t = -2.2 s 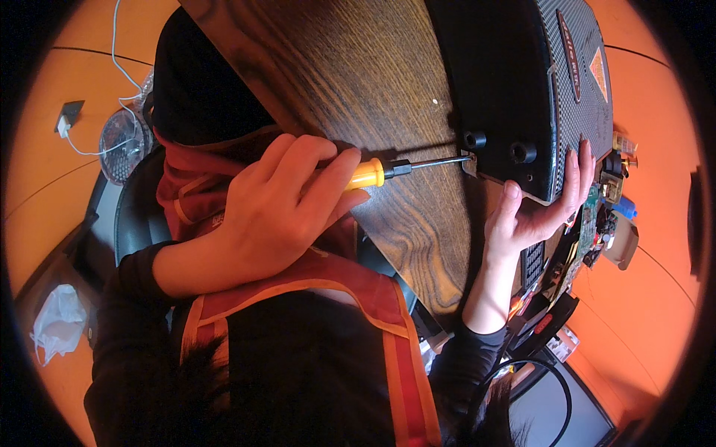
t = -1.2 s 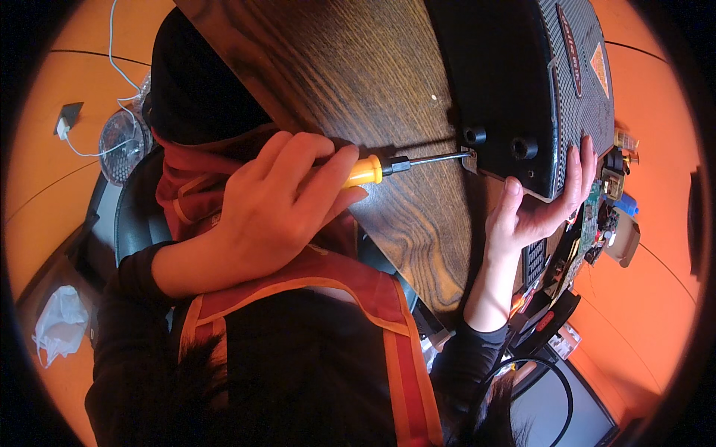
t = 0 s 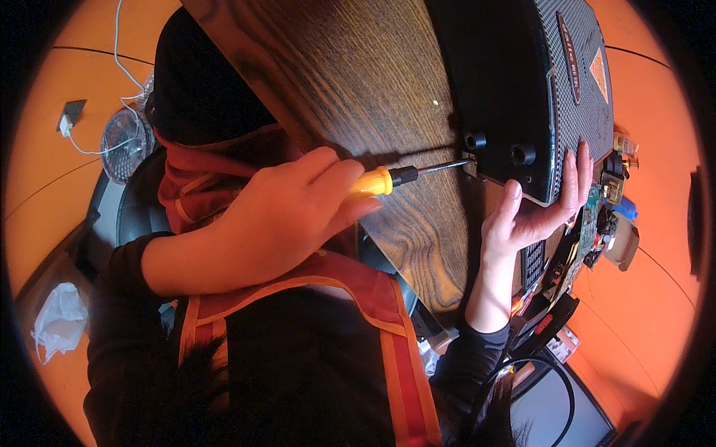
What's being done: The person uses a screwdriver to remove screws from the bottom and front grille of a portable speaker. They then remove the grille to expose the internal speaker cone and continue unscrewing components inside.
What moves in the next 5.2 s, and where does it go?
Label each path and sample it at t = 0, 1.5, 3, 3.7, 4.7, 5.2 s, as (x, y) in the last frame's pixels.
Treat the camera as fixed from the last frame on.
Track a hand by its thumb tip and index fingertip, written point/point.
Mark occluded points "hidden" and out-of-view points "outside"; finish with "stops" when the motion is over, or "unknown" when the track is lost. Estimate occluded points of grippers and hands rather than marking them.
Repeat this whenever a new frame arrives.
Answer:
yellow-handled screwdriver: (389, 179) (381, 193) (389, 181) (395, 206) (430, 240) (426, 237)
left hand: (372, 208)/(356, 178) (349, 205)/(333, 180) (309, 206)/(307, 163) (323, 237)/(330, 206) (389, 287)/(394, 297) (380, 295)/(364, 304)
right hand: (503, 178)/(572, 150) (407, 204)/(398, 176) (402, 191)/(400, 169) (407, 212)/(406, 188) (437, 297)/(392, 278) (423, 267)/(399, 262)

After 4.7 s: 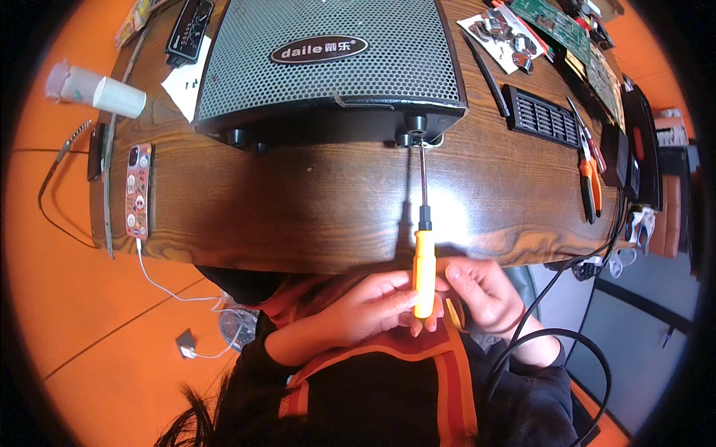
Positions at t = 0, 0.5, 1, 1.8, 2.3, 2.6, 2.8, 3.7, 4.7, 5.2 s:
yellow-handled screwdriver: (425, 229) (425, 228) (429, 228) (428, 230) (438, 229) (434, 226) (433, 226) (397, 242) (342, 248) (535, 202)
left hand: (418, 292)/(444, 290) (427, 299)/(437, 309) (423, 299)/(432, 309) (422, 297)/(443, 305) (442, 297)/(456, 298) (442, 289)/(454, 294) (434, 283)/(456, 289) (406, 305)/(413, 313) (373, 299)/(382, 295) (410, 266)/(409, 232)
right hand: (454, 270)/(414, 285) (437, 254)/(420, 265) (426, 257)/(404, 253) (434, 248)/(419, 238) (422, 245)/(444, 229) (433, 234)/(443, 221) (430, 231)/(432, 224) (427, 144)/(444, 136) (503, 103)/(506, 67) (486, 231)/(523, 173)

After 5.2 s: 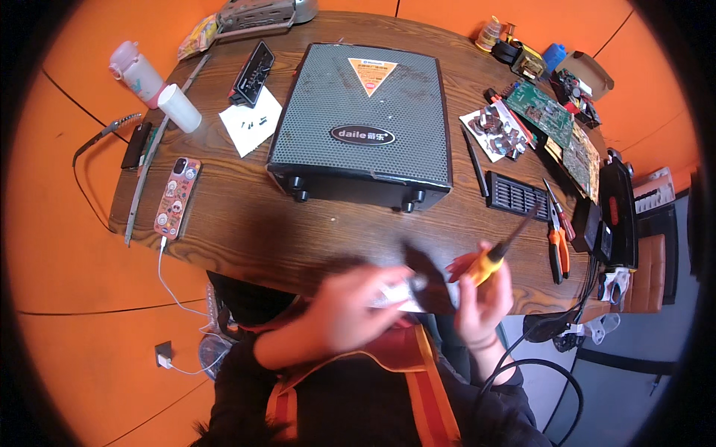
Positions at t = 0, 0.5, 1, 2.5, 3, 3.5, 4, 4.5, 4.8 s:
black portable speaker with mesh grille: (364, 121) (364, 121) (371, 150) (393, 214) (392, 216) (388, 211) (395, 156) (410, 145) (405, 119)
yellow-handled screwdriver: (496, 255) (501, 76) (451, 57) (488, 123) (488, 123) (480, 126) (529, 103) (503, 52) (508, 39)
left hand: (398, 300)/(401, 274) (297, 173)/(276, 121) (304, 198)/(279, 145) (326, 100)/(332, 85) (328, 102)/(335, 94) (331, 113)/(314, 109) (319, 131)/(241, 41) (329, 87)/(254, 36) (346, 53)/(277, 18)
right hand: (459, 276)/(487, 233) (507, 101)/(499, 93) (455, 73)/(446, 72) (487, 149)/(482, 134) (487, 151)/(480, 136) (485, 156)/(478, 149) (525, 127)/(522, 103) (504, 95)/(485, 83) (510, 72)/(493, 60)

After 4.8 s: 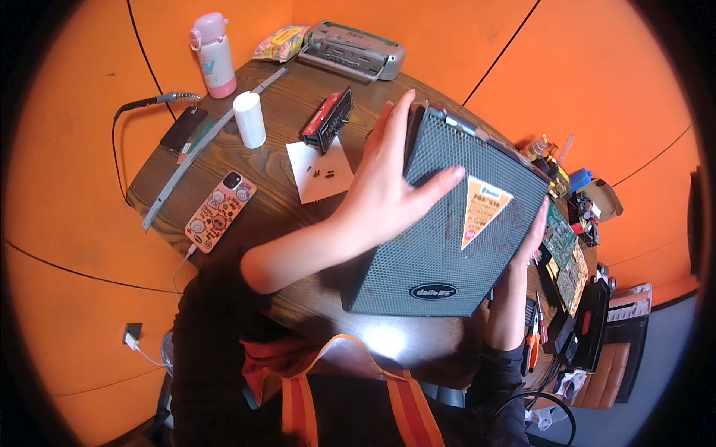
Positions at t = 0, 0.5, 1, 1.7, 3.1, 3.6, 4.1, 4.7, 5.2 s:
black portable speaker with mesh grille: (447, 215) (471, 230) (466, 226) (489, 256) (458, 228) (337, 182) (271, 193) (367, 248) (372, 285)
yellow-handled screwdriver: (555, 177) (590, 246) (580, 244) (576, 271) (479, 306) stops
red-handled flat screwdriver: (541, 321) (541, 321) (541, 321) (541, 321) (541, 321) (541, 321) (541, 321) (513, 302) (478, 279)
left hand: (455, 179)/(402, 100) (424, 289)/(411, 186) (422, 278)/(399, 164) (414, 249)/(451, 220) (385, 257)/(358, 161) (226, 216)/(256, 192) (172, 201)/(204, 184) (320, 244)/(307, 120) (401, 233)/(409, 191)
right hand: (545, 206)/(534, 187) (550, 282)/(534, 256) (550, 277)/(541, 253) (565, 287)/(564, 258) (472, 319)/(487, 307) (496, 287)/(500, 285) (544, 339)/(547, 334) (560, 309)/(562, 306) (489, 301)/(459, 299)

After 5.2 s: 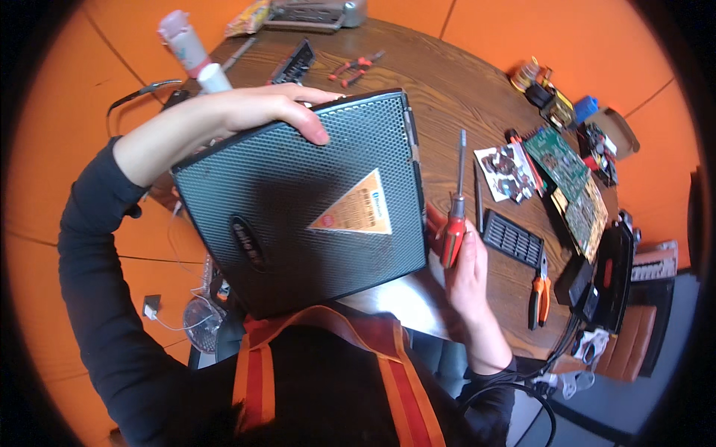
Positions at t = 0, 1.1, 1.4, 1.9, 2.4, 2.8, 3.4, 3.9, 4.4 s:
black portable speaker with mesh grille: (308, 203) (345, 216) (344, 209) (340, 210) (384, 191) (398, 190) (394, 201) (396, 209) (396, 209)
red-handled flat screwdriver: (458, 206) (511, 173) (536, 144) (475, 142) (509, 185) (546, 216) (522, 240) (524, 246) (521, 280)
left hand: (323, 143)/(351, 111) (378, 161)/(382, 163) (371, 120)/(374, 119) (222, 245)/(235, 218) (297, 131)/(287, 108) (390, 221)/(414, 179) (384, 218)/(407, 174) (388, 219)/(413, 175) (389, 223)/(410, 176)
right hand: (465, 227)/(434, 228) (530, 199)/(524, 178) (539, 168)/(528, 145) (486, 167)/(473, 150) (514, 206)/(503, 190) (578, 231)/(568, 223) (553, 199)/(545, 215) (561, 210)/(553, 217) (524, 281)/(539, 275)

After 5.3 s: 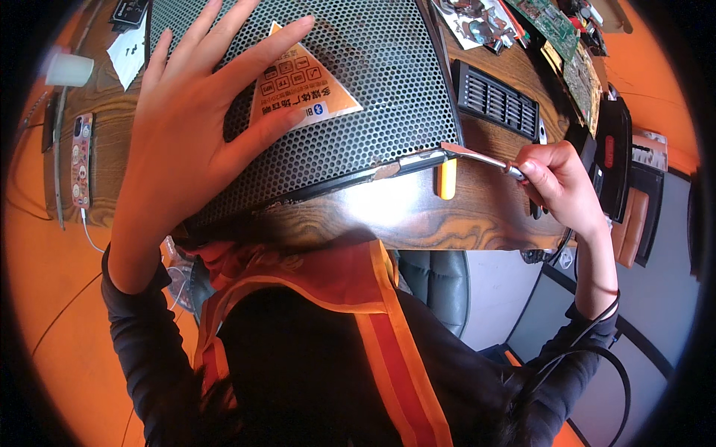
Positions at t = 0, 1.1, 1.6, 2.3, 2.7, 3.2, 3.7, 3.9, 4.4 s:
red-handled flat screwdriver: (511, 170) (530, 165) (525, 129) (479, 72) (455, 71) hidden hidden hidden (531, 64)
left hand: (293, 112)/(306, 31) (304, 106)/(307, 20) (295, 108)/(300, 29) (304, 104)/(293, 22) (316, 105)/(295, 20) (322, 109)/(312, 16) (317, 99)/(317, 14) (313, 100)/(317, 7) (296, 132)/(283, 41)
right hand: (517, 167)/(519, 185) (546, 155)/(542, 171) (532, 82)/(554, 109) (471, 22)/(526, 32) (435, 17)/(491, 18) unknown

